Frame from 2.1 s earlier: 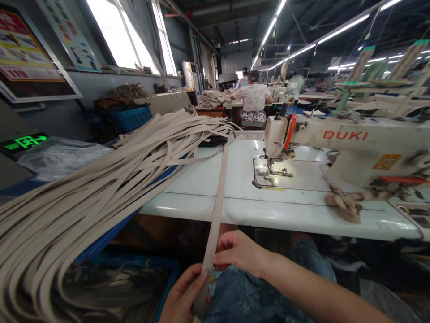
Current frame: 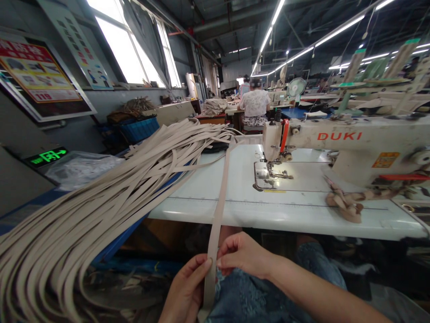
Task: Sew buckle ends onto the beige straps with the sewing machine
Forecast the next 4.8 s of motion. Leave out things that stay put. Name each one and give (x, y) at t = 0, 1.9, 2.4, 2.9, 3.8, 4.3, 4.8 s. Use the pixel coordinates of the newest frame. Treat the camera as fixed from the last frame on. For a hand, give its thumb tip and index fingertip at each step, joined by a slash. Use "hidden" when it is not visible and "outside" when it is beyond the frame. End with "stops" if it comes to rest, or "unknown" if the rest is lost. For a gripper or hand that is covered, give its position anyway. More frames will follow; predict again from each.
beige fabric strap: (212, 255) (227, 224) (382, 200) (352, 230) (321, 232) (325, 237) (349, 253)
right hand: (215, 268)/(218, 264) (233, 241)/(234, 233) outside/(373, 213) (400, 254)/(392, 252) (358, 267)/(344, 237) (357, 270)/(335, 245) (367, 270)/(340, 252)

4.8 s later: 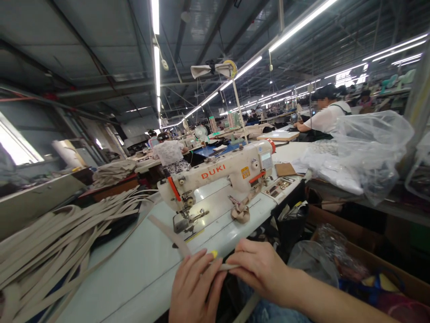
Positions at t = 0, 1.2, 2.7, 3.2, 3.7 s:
beige fabric strap: (226, 266) (233, 267) (231, 267) (218, 266) (217, 263)
right hand: (232, 272)/(225, 269) (233, 275)/(232, 270) (250, 255)/(250, 264) (248, 256)/(251, 262) (238, 257)/(231, 254)

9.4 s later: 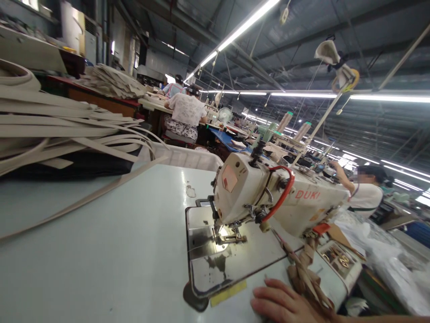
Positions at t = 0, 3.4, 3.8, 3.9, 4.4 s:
metal bobbin case: hidden hidden outside outside (144, 293)

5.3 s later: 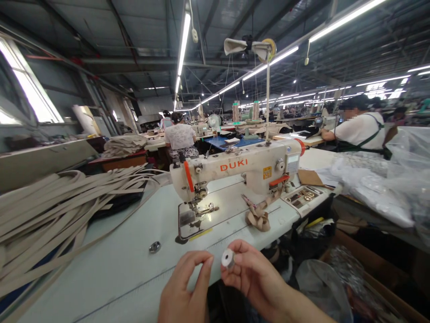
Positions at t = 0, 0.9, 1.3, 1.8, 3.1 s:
small metal bobbin with thread: (228, 259) (241, 259) (246, 287) (255, 286) (251, 278)
right hand: (234, 262)/(231, 255) (240, 271)/(243, 257) (254, 275)/(238, 280) (257, 281)/(249, 275) (257, 275)/(254, 268)

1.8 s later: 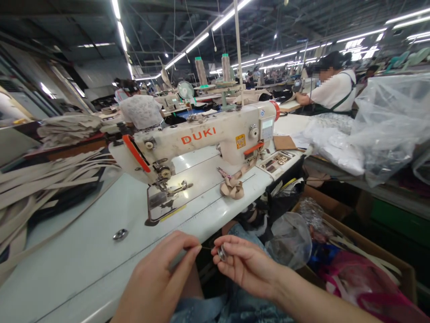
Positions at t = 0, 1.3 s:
left hand: (200, 249)/(200, 256) (216, 262)/(220, 271)

